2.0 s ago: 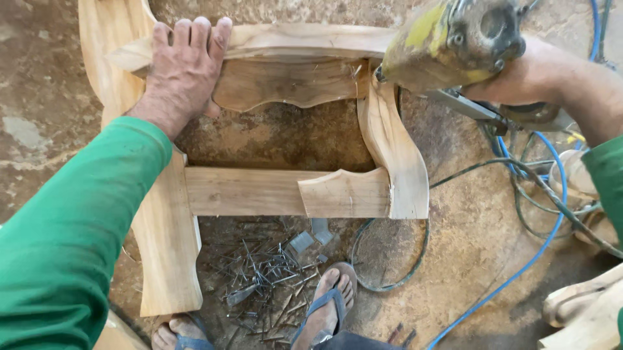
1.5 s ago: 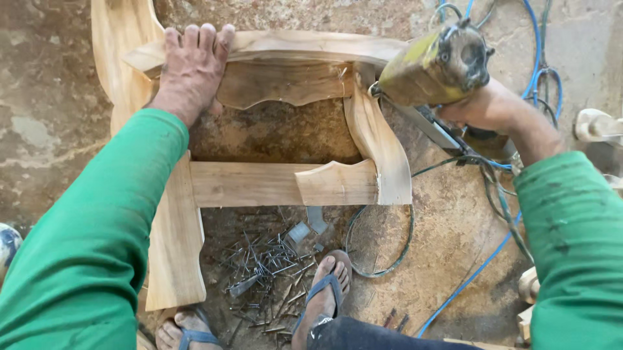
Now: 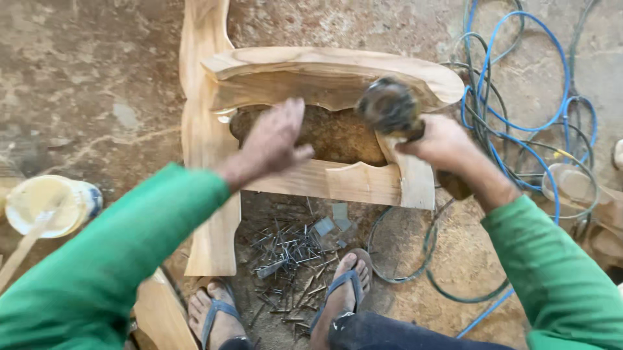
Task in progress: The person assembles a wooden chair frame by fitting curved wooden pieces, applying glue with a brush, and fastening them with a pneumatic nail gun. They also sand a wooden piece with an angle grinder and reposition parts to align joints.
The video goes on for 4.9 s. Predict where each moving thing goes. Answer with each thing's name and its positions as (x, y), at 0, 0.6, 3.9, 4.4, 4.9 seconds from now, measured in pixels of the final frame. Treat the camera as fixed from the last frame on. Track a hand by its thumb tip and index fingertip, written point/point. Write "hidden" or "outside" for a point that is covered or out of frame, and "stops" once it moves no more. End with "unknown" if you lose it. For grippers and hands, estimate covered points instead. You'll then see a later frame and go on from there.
pneumatic nail gun: (404, 119) (136, 144) (195, 114) (201, 99) (465, 220)
left hand: (307, 152)/(296, 103) (157, 162)/(160, 164) (189, 117)/(186, 114) (204, 110)/(199, 107) (403, 200)/(385, 145)
right hand: (400, 150)/(405, 136) (184, 253)/(159, 195) unknown

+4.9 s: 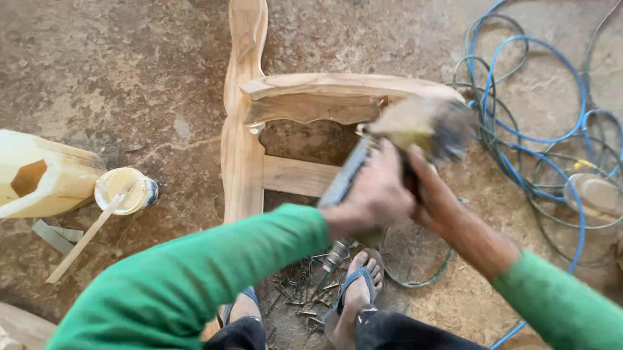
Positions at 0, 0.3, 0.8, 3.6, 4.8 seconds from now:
pneumatic nail gun: (404, 156) (515, 199) (527, 268) (505, 230) (505, 230)
left hand: (399, 190)/(383, 145) (432, 295)/(461, 266) (179, 274)/(192, 250) (340, 225)/(342, 209) (241, 192)/(215, 170)
right hand: (418, 155)/(388, 151) (497, 208)/(494, 208) (522, 278)/(526, 240) outside (314, 130)/(318, 119)

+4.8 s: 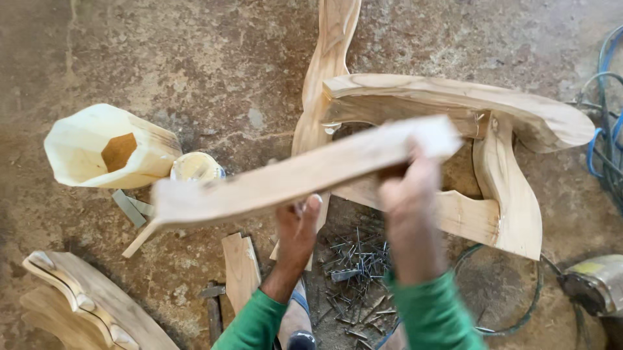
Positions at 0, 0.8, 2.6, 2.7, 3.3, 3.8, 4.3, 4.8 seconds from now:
long curved wooden piece: (307, 177) (282, 163) (308, 185) (305, 177) (310, 167) (309, 164) (303, 191) (301, 183)
left hand: (316, 199)/(290, 169) (293, 175)/(287, 156) (291, 282)/(267, 257) (290, 281)/(269, 256) (286, 281)/(273, 257) (285, 277)/(273, 256) (289, 282)/(275, 258) (286, 274)/(273, 254)
right hand: (409, 142)/(412, 129) (379, 170)/(385, 159) unknown

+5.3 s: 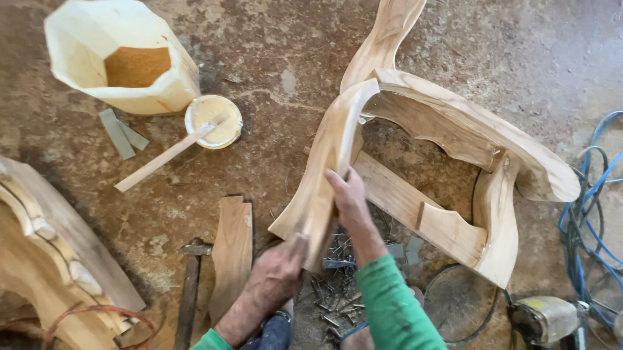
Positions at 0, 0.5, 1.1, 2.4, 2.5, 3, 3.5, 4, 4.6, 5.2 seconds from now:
long curved wooden piece: (329, 170) (415, 209) (487, 227) (507, 237) (496, 237) (504, 240) (501, 241) (532, 231) (419, 152) (394, 209)
wooden glue stick: (170, 154) (184, 142) (177, 135) (475, 257) (504, 240) (479, 283) (507, 232) (441, 242) (163, 144) (180, 140)
left hand: (294, 265)/(301, 233) (186, 152)/(171, 128) (189, 129)/(185, 125) (454, 262)/(492, 242) (480, 245)/(520, 226) (465, 282)/(499, 265) (477, 216)/(500, 199) (415, 247)/(431, 222) (171, 143)/(166, 148) (182, 145)/(177, 139)
right hand: (328, 170)/(334, 163) (437, 205)/(407, 199) (553, 250)/(513, 209) (578, 238)/(505, 216) (577, 238)/(503, 218) (583, 237)/(511, 227) (586, 245)/(511, 232) (585, 241)/(520, 218) (422, 168)/(405, 170) (411, 208)/(376, 207)

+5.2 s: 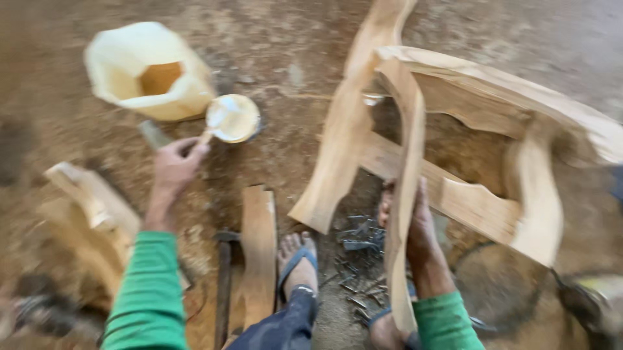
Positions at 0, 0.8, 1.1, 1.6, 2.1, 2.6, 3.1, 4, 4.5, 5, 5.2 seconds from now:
long curved wooden piece: (409, 185) (376, 196) (372, 196) (383, 193) (384, 175) (383, 188) (387, 195) (429, 197) (443, 194) (441, 193) (453, 199)
wooden glue stick: (202, 141) (258, 144) (319, 123) (312, 175) (286, 102) (312, 96) (336, 173) (351, 255) (367, 262) (395, 216) (372, 281)
left hand: (204, 144)/(201, 140) (253, 162)/(259, 142) (310, 143)/(313, 119) (312, 192)/(320, 169) (288, 112)/(286, 84) (322, 118)/(332, 98) (338, 177)/(355, 164) (348, 253)/(366, 237) (369, 264)/(387, 248) (395, 236)/(414, 221) (373, 281)/(393, 267)
right hand: (426, 181)/(390, 185) (393, 186)/(357, 194) (389, 188)/(349, 197) (400, 186)/(361, 193) (403, 186)/(363, 191) (403, 186)/(366, 193) (408, 185)/(376, 191) (452, 183)/(415, 182) (466, 184)/(432, 179) (469, 183)/(435, 178) (482, 188)/(444, 179)

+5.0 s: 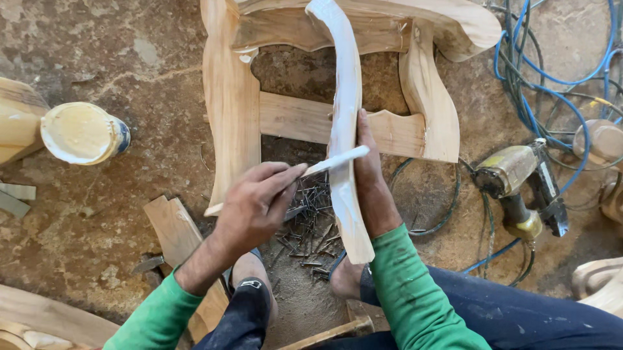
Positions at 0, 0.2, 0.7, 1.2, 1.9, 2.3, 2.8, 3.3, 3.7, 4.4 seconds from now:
long curved wooden piece: (345, 131) (357, 133) (362, 131) (350, 129) (324, 91) (109, 119) (8, 294) outside outside (37, 277)
wooden glue stick: (292, 178) (294, 252) (281, 258) (281, 193) (52, 184) stops
left hand: (300, 198)/(312, 176) (295, 250)/(309, 230) (286, 266)/(297, 242) (274, 195)/(282, 175) (166, 185)/(126, 148) (143, 235)/(82, 180) (36, 343)/outside outside (5, 307)/outside (141, 227)/(111, 210)
right hand: (366, 112)/(334, 118) (379, 112)/(343, 115) (388, 114)/(354, 113) (368, 117)/(332, 116) (339, 113)/(325, 101) (166, 182)/(159, 154) (285, 141)/(286, 119) (277, 151)/(274, 134) (269, 167)/(267, 151) (316, 147)/(318, 94)

